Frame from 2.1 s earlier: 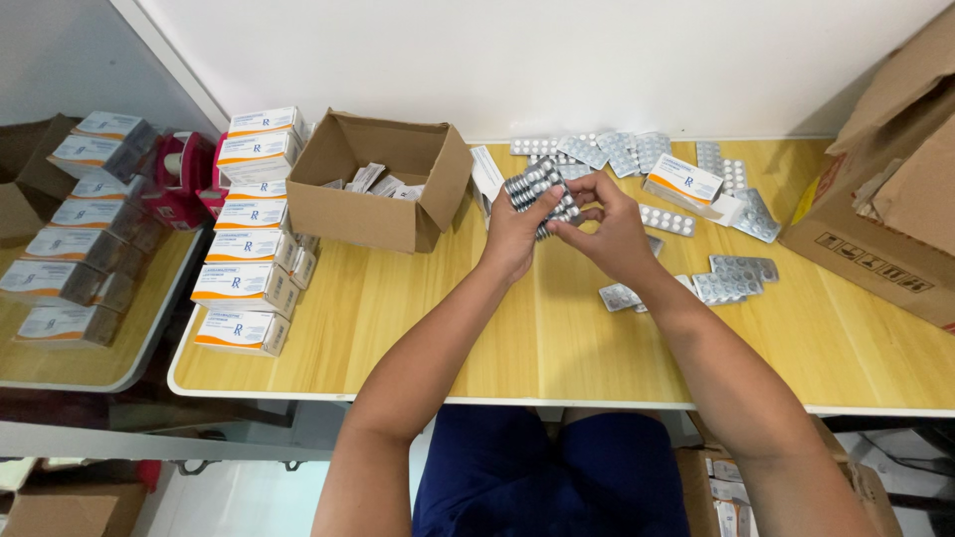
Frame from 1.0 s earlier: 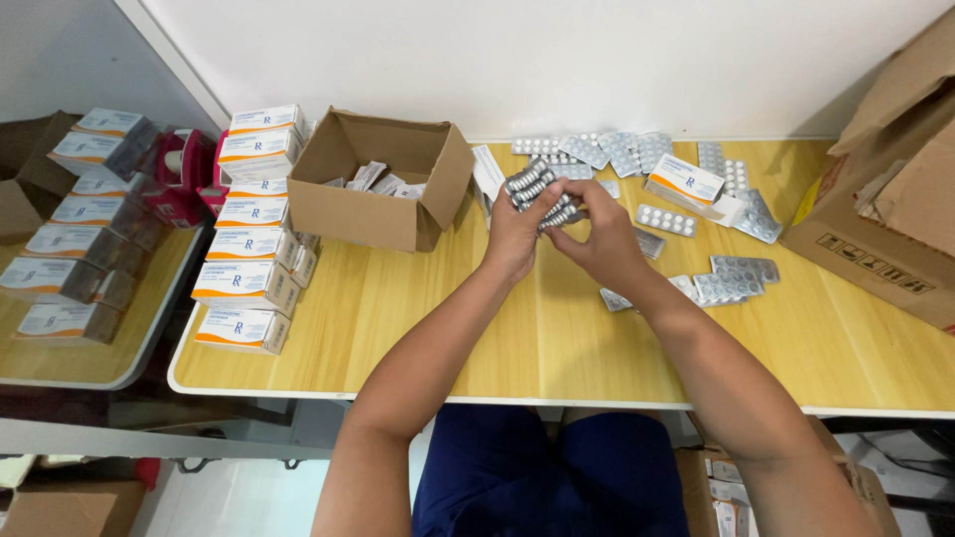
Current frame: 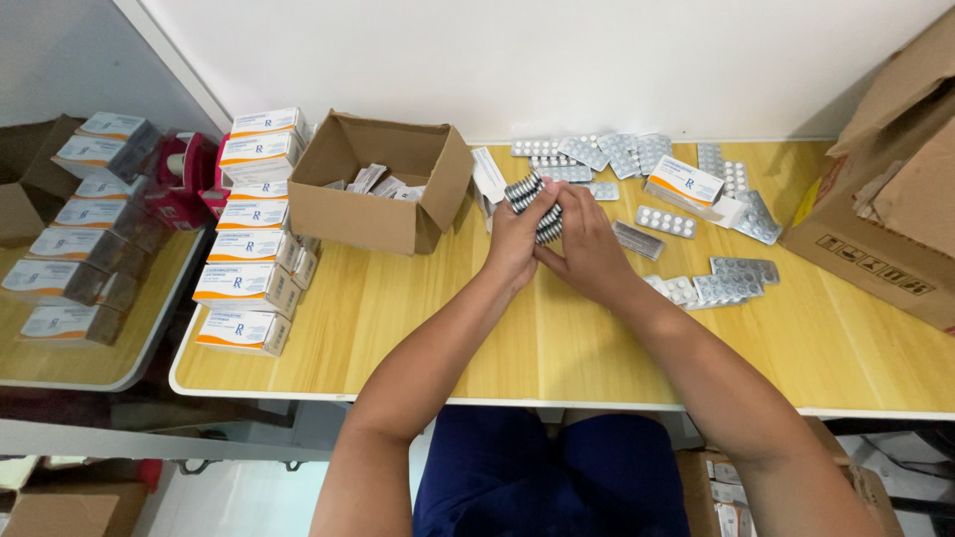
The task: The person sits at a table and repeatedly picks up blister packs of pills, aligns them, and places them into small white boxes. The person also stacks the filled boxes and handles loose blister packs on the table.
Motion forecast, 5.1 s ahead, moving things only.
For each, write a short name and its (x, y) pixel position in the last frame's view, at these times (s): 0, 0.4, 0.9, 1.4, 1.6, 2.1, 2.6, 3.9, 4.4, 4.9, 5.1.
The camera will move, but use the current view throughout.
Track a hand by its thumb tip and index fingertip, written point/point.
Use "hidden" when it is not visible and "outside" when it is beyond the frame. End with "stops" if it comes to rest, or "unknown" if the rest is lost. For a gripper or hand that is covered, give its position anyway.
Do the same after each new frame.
stack of silver blister packs: (536, 207) (585, 176) (571, 185) (557, 197) (563, 194) (550, 208) (558, 202) (567, 202) (570, 219) (562, 220) (557, 212)
white and orange medicine box: (486, 178) (486, 178) (485, 172) (526, 202) (520, 193) (512, 191) (520, 186) (539, 200) (546, 217) stops
left hand: (550, 186)/(553, 186) (561, 185)/(555, 169) (481, 201)/(488, 193) (530, 201)/(528, 174) (516, 180)/(514, 167) (519, 177)/(520, 178) (533, 184)/(528, 187) (533, 181)/(539, 172) (551, 192)/(562, 195) (548, 190)/(564, 192) (544, 186)/(555, 187)
right hand: (534, 246)/(553, 182) (572, 196)/(596, 175) (579, 190)/(573, 195) (567, 198)/(558, 206) (573, 195)/(563, 204) (553, 219)/(554, 203) (563, 206)/(553, 208) (567, 197)/(570, 184) (532, 229)/(560, 173) (581, 199)/(602, 180) (604, 186)/(597, 186)

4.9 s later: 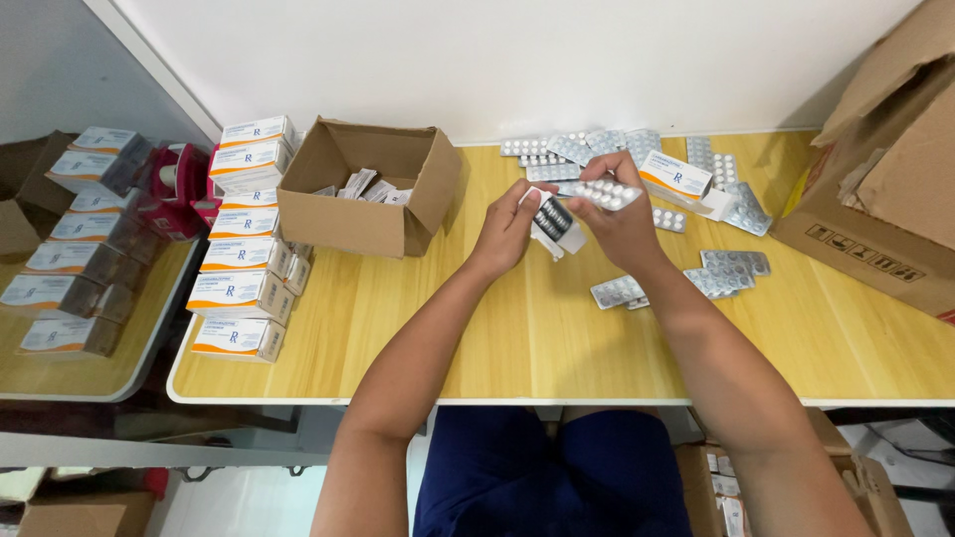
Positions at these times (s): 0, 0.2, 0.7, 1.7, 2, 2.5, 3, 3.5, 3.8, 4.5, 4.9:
stack of silver blister packs: (552, 219) (547, 211) (546, 206) hidden hidden hidden (551, 218) (561, 204) (550, 189) (538, 203) (540, 202)
white and orange medicine box: (543, 218) (542, 213) (539, 211) (538, 210) (539, 211) (537, 200) (543, 219) (556, 202) (549, 191) (536, 194) (538, 194)
left hand: (537, 189)/(553, 192) (533, 186)/(545, 187) (533, 181)/(541, 180) (529, 186)/(537, 194) (529, 181)/(534, 193) (547, 214)/(535, 175) (556, 246)/(559, 195) (577, 248)/(556, 175) (544, 201)/(540, 167) (516, 182)/(528, 181) (518, 183)/(531, 176)
right hand: (569, 197)/(590, 178) (592, 184)/(585, 185) (544, 219)/(560, 202) (545, 222)/(539, 200) (548, 217)/(539, 198) (547, 206)/(546, 175) (562, 200)/(561, 194) (580, 183)/(584, 185) (579, 185)/(578, 175) (551, 205)/(563, 194) (553, 205)/(575, 196)

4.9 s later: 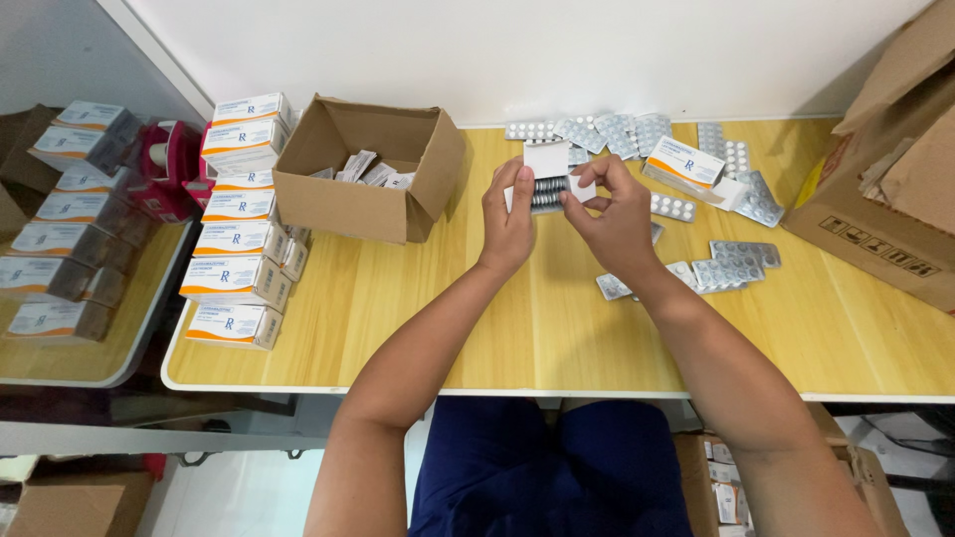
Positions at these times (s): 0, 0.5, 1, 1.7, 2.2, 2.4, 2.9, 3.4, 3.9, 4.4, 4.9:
stack of silver blister packs: (549, 191) (554, 193) (555, 193) (562, 193) (565, 192) (568, 191) (545, 164) hidden hidden hidden hidden
white and orange medicine box: (548, 182) (552, 184) (553, 184) (560, 184) (563, 184) (567, 186) (545, 186) (553, 197) stops
left hand: (526, 170)/(540, 163) (533, 172)/(547, 161) (534, 173)/(547, 159) (536, 176)/(552, 167) (535, 177)/(557, 161) (545, 183)/(568, 161) (553, 185)/(516, 147) (563, 198)/(545, 173) (569, 214)/(544, 182) (565, 210)/(537, 179) (563, 206)/(539, 175)
right hand: (562, 194)/(586, 185) (561, 200)/(586, 186) (565, 196)/(587, 184) (559, 199)/(589, 178) (551, 203)/(590, 178) (551, 203)/(591, 176) (585, 171)/(575, 150) (580, 180)/(567, 174) (575, 193)/(570, 175) (562, 202)/(556, 183) (565, 194)/(563, 185)

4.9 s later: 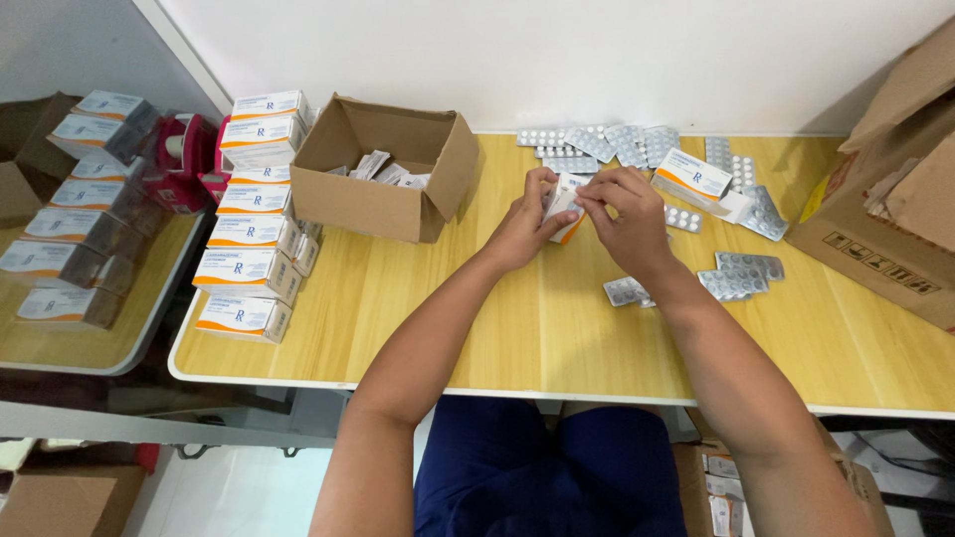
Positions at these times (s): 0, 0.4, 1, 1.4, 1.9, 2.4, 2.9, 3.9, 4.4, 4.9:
white and orange medicine box: (566, 204) (569, 200) (561, 195) (304, 129) (285, 165) stops
white and orange medicine box: (694, 179) (694, 179) (694, 179) (694, 179) (694, 179) (694, 179) (704, 178) (555, 198) (565, 196) (575, 202)
folded paper leaflet: (673, 235) (673, 235) (673, 235) (673, 235) (673, 235) (673, 235) (673, 235) (673, 235) (685, 225) (687, 196)
left hand: (577, 211)/(554, 179) (593, 233)/(557, 172) (576, 218)/(557, 161) (321, 163)/(286, 105) (239, 197)/(266, 156) (606, 209)/(643, 178) (671, 194)/(699, 163) (539, 212)/(562, 174) (541, 210)/(563, 174) (565, 220)/(572, 191)
right hand: (581, 198)/(580, 190) (581, 203)/(579, 196) (567, 216)/(558, 190) (580, 217)/(578, 175) (571, 210)/(567, 171) (845, 123)/(836, 120) (762, 211)/(756, 197) (673, 213)/(682, 207) (655, 242)/(663, 212) (669, 195)/(673, 192)

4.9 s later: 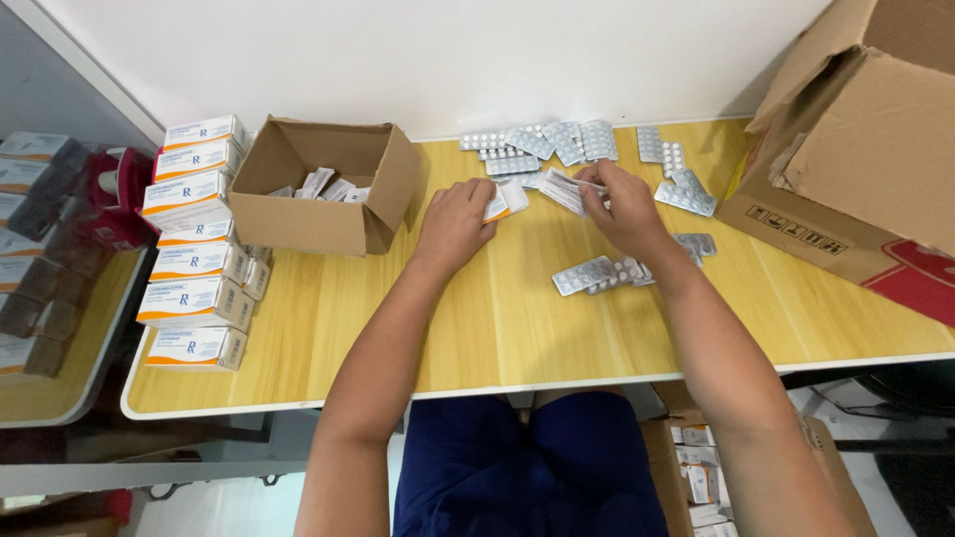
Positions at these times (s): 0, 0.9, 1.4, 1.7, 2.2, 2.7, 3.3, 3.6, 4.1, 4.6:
white and orange medicine box: (489, 204) (490, 181) (482, 180) (480, 177) (486, 179) (454, 181) (448, 191) stops
folded paper leaflet: (566, 191) (534, 208) (525, 207) (520, 206) (521, 207) hidden hidden hidden hidden hidden
blister pack of white pills: hidden hidden hidden hidden hidden (600, 204) (551, 208) (462, 183) hidden hidden
left hand: (490, 223)/(491, 193) (515, 207)/(531, 188) (513, 206)/(519, 198) (509, 203)/(516, 191) (511, 205)/(523, 189) (474, 207)/(487, 164) (544, 214)/(542, 225) (468, 173)/(487, 166) (469, 177)/(489, 180) (482, 181)/(499, 189)
right hand: (581, 188)/(584, 185) (542, 221)/(549, 212) (548, 218)/(546, 219) (548, 225)/(526, 214) (540, 224)/(537, 213) (600, 193)/(602, 179) (566, 204)/(565, 200) (543, 202)/(543, 190) (543, 185)/(546, 181) (534, 205)/(540, 180)

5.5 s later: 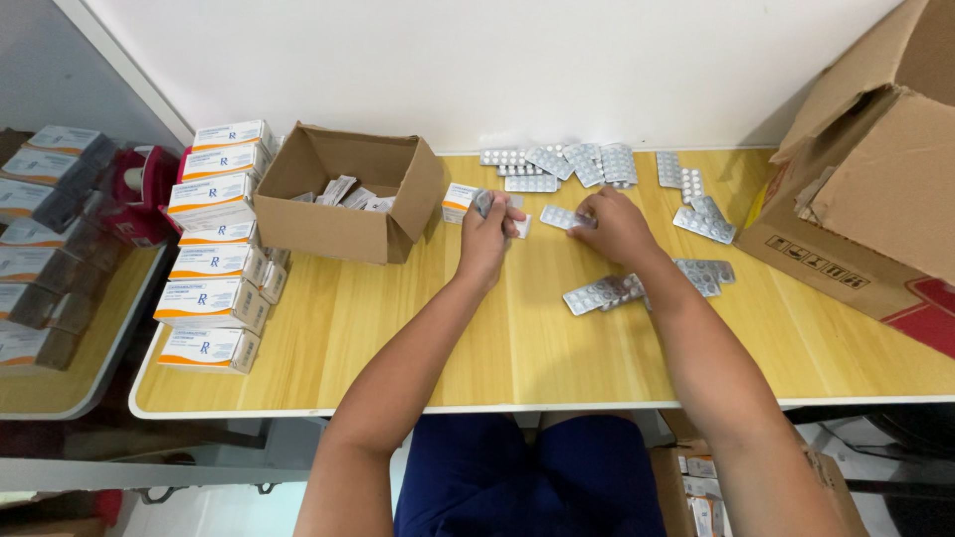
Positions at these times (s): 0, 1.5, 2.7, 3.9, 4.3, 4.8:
bunch of silver blister packs: (486, 204) (518, 215) (491, 214) (504, 214) (505, 216) (530, 224)
left hand: (500, 197)/(508, 204) (533, 205)/(535, 209) (505, 200)/(508, 197) (514, 193)/(515, 195) (516, 197)/(515, 198) (544, 213)/(536, 207)
right hand: (570, 234)/(583, 213) (542, 224)/(543, 219) (678, 298)/(661, 246) (545, 213)/(541, 199) (568, 245)/(570, 228) (556, 204)/(548, 204)

